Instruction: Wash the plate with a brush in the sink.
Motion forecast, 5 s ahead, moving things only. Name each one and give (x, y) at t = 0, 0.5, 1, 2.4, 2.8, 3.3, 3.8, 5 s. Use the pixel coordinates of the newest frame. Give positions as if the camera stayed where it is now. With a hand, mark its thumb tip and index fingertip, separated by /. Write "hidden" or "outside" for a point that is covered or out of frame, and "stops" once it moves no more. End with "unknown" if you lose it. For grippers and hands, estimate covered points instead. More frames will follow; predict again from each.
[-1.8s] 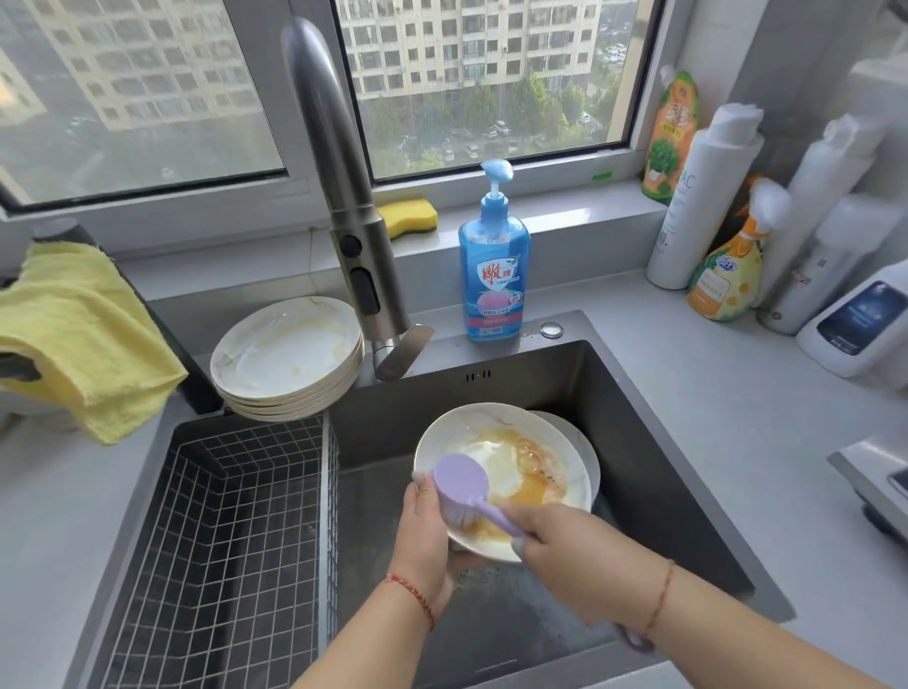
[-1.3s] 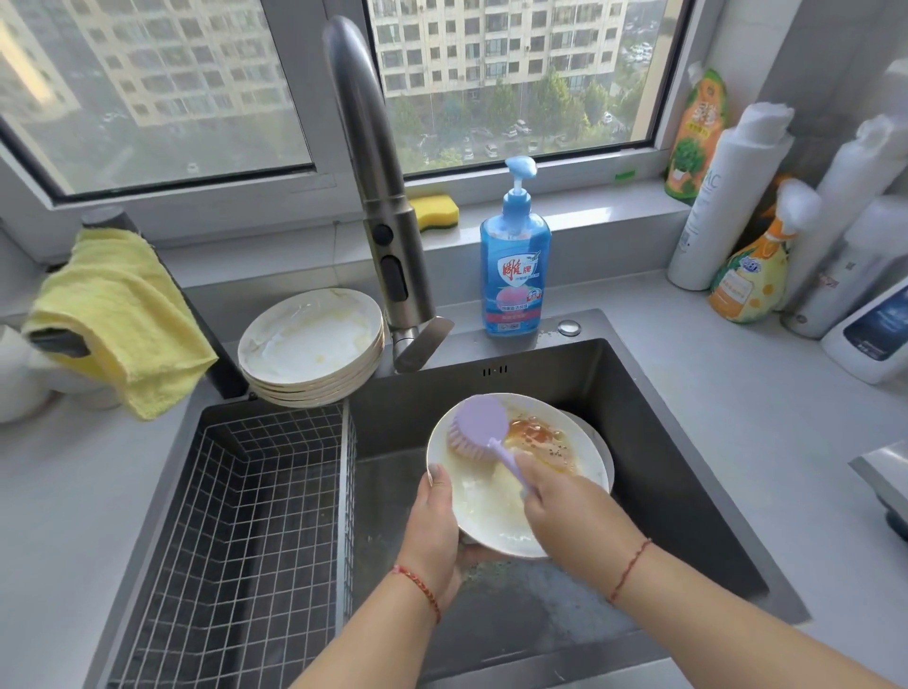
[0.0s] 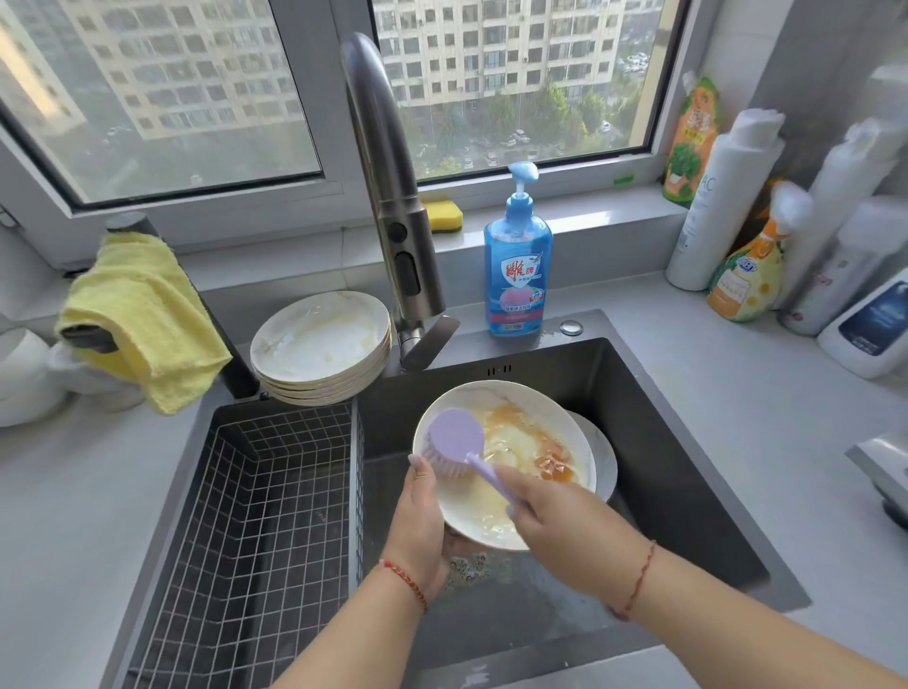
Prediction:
purple dish brush: (478, 463) (550, 501) (548, 452) (566, 458) (568, 471) (619, 481) (614, 432) (434, 467)
white deep plate: (504, 463) (477, 458) (492, 475) (492, 497) (496, 507) (528, 495) (525, 478) (450, 488)
left hand: (418, 446)/(460, 453) (399, 449)/(423, 444) (405, 461)/(440, 458) (414, 482)/(445, 490) (423, 489)/(453, 499) (510, 590)/(510, 544) (512, 506)/(479, 493) (454, 494)/(428, 449)
right hand: (512, 490)/(470, 443) (588, 523)/(531, 484) (582, 473)/(541, 424) (562, 499)/(584, 505) (569, 536)/(557, 484) (598, 522)/(600, 507) (638, 448)/(614, 450) (470, 497)/(423, 437)

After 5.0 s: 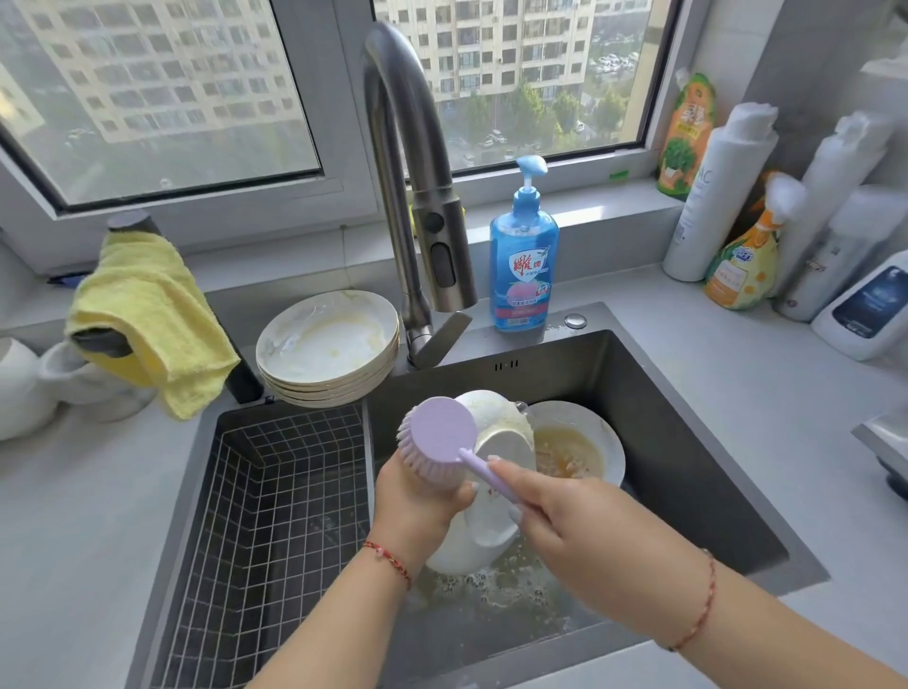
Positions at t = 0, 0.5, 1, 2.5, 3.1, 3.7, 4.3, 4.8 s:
purple dish brush: (472, 460) (555, 476) (556, 455) (538, 440) (483, 432) (557, 514) (527, 388) (545, 410)
white deep plate: (475, 483) (449, 467) (466, 463) (441, 476) (451, 489) (466, 451) (484, 500) (442, 471)
left hand: (478, 489)/(451, 445) (448, 476)/(418, 447) (458, 478)/(412, 435) (438, 487)/(410, 466) (449, 498)/(425, 469) (465, 469)/(417, 428) (461, 509)/(428, 452) (440, 482)/(408, 452)
right hand: (510, 489)/(461, 430) (584, 505)/(564, 505) (521, 465)/(521, 467) (564, 465)/(535, 431) (529, 466)/(481, 401) (517, 469)/(512, 484) (518, 479)/(537, 427) (567, 436)/(540, 424)

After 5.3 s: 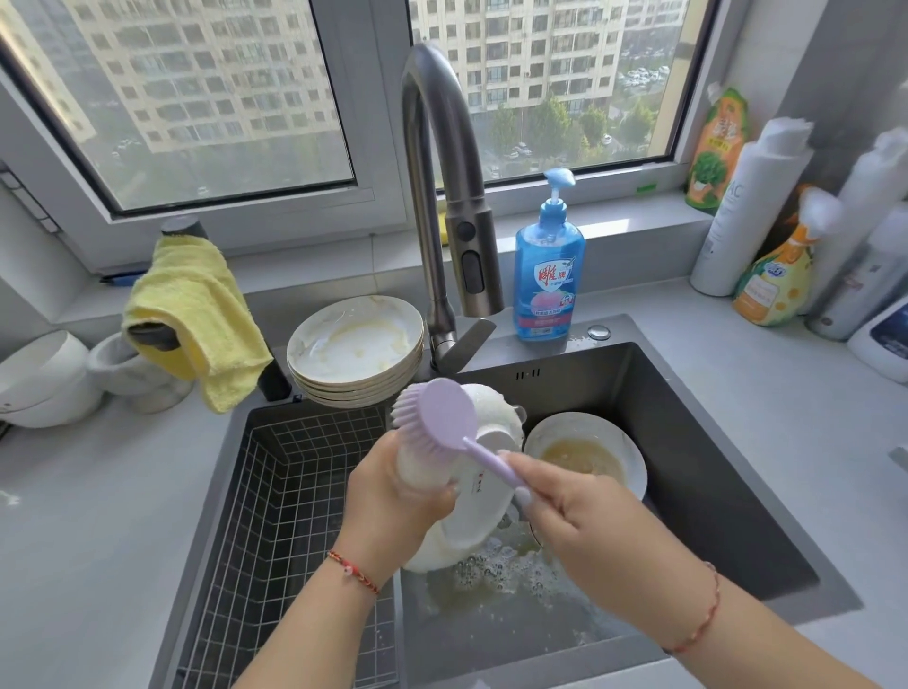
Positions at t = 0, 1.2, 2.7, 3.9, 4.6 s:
purple dish brush: (477, 450) (500, 430) (526, 476) (545, 484) (528, 487)
white deep plate: (461, 479) (450, 479) (408, 457) (399, 440) (352, 358)
left hand: (459, 486)/(432, 451) (451, 483)/(422, 459) (401, 455)/(367, 423) (389, 508)/(352, 479) (351, 409)/(352, 367)
right hand: (516, 485)/(477, 446) (534, 463)/(506, 440) (549, 506)/(532, 514) (580, 515)/(562, 516) (563, 517)/(532, 507)

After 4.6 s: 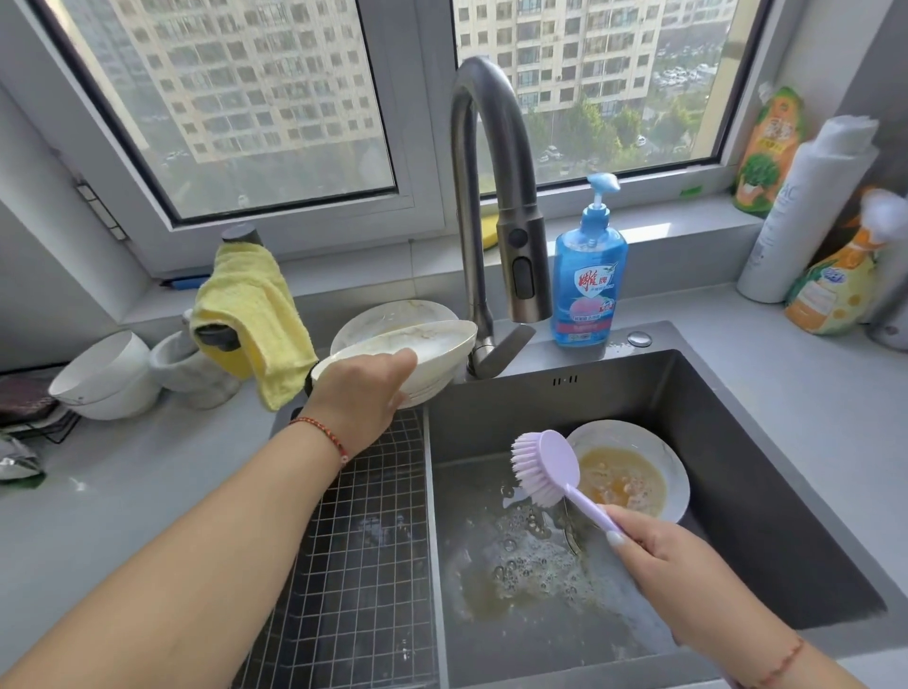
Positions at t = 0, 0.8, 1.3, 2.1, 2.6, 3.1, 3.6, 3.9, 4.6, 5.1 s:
purple dish brush: (573, 494) (576, 486) (569, 486) (600, 497) (660, 504) (680, 495) (695, 496) (704, 488) (704, 481) (694, 499)
white deep plate: (396, 361) (395, 351) (395, 347) stops
white deep plate: (624, 477) (624, 477) (624, 477) (624, 477) (624, 477) (624, 477) (624, 477) (624, 477) (625, 467) (623, 504)
left hand: (393, 410)/(397, 370) (393, 401)/(396, 372) (393, 399)/(397, 382) (410, 376)/(423, 376) (460, 394)/(447, 372) (550, 517)/(560, 524) (576, 524)/(592, 519) (579, 513)/(585, 509) (599, 500)/(592, 480) (589, 532)/(599, 510)
right hand: (609, 526)/(578, 515) (610, 520)/(576, 506) (603, 518)/(574, 504) (634, 532)/(600, 514) (699, 539)/(658, 517) (716, 524)/(691, 525) (731, 524)/(706, 522) (734, 515)/(703, 504) (741, 509)/(716, 508) (732, 533)/(696, 527)

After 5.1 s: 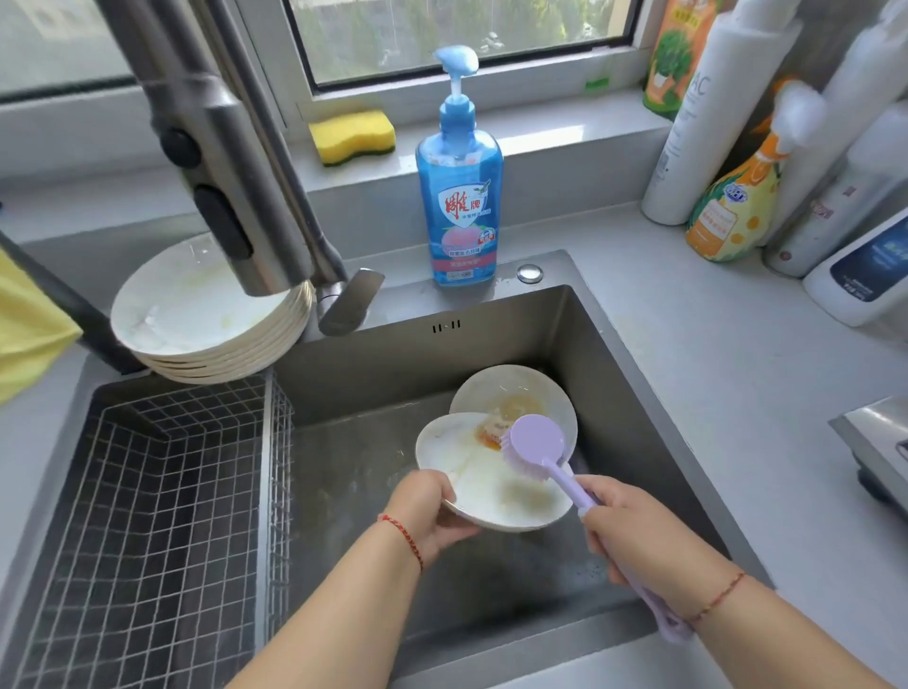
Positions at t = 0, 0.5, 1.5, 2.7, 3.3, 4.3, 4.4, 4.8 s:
purple dish brush: (556, 472) (466, 499) (498, 538) (509, 482) (513, 491) (445, 573) (458, 558) (531, 416)
white deep plate: (494, 470) (495, 476) (452, 470) (429, 468) (415, 451) (418, 460) (414, 459) (432, 464)
left hand: (454, 506)/(468, 478) (409, 464)/(447, 463) (355, 466)/(405, 453) (330, 475)/(377, 454) (323, 463)/(365, 446) (333, 467)/(366, 452) (327, 467)/(360, 451) (335, 462)/(379, 459)
right hand: (591, 508)/(555, 503) (499, 521)/(448, 490) (540, 552)/(481, 496) (553, 505)/(500, 438) (560, 508)/(503, 470) (499, 581)/(431, 575) (509, 576)/(441, 550) (522, 454)/(539, 465)

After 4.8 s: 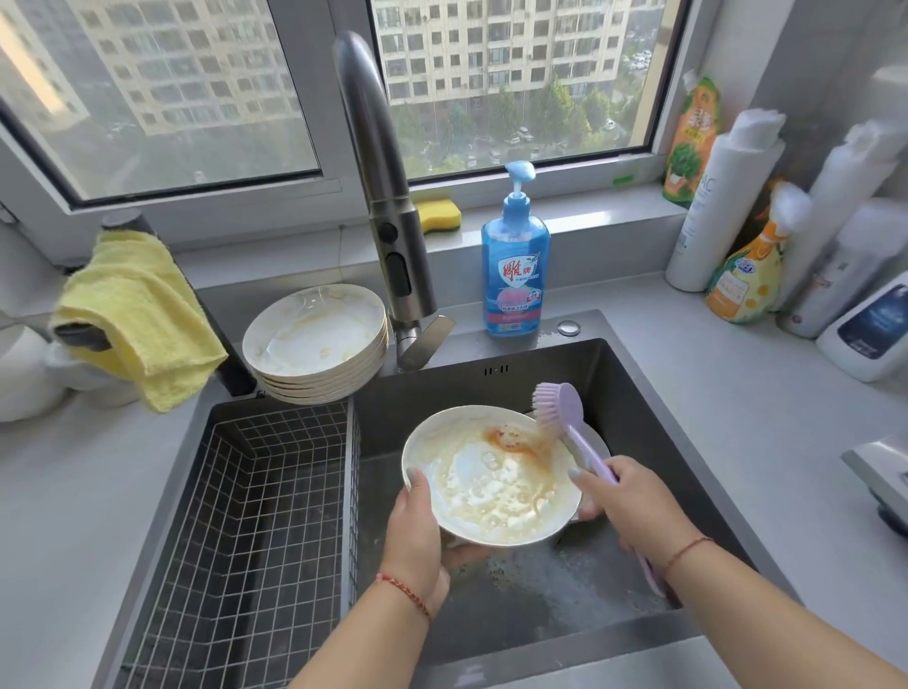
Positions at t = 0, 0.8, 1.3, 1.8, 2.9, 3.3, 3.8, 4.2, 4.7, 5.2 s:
purple dish brush: (576, 436) (582, 487) (564, 452) (475, 470) (556, 453) (564, 442) (524, 394) (531, 373) (448, 442) (539, 434)
white deep plate: (492, 475) (499, 499) (476, 493) (467, 497) (441, 466) (466, 465) (476, 511) (470, 484) (447, 467) (437, 463)
left hand: (415, 465)/(447, 469) (509, 604)/(505, 543) (478, 500)/(446, 490) (472, 506)/(449, 461) (450, 481)/(410, 448) (459, 483)/(410, 427) (466, 522)/(436, 465) (466, 498)/(433, 464) (448, 460)/(424, 432) (442, 480)/(408, 455)
right hand: (570, 467)/(583, 479) (553, 516)/(547, 516) (587, 463)/(568, 479) (516, 512)/(484, 464) (562, 475)/(559, 495) (526, 468)/(536, 466) (522, 489)/(531, 428) (540, 433)/(540, 388) (497, 487)/(457, 436) (573, 463)/(534, 435)

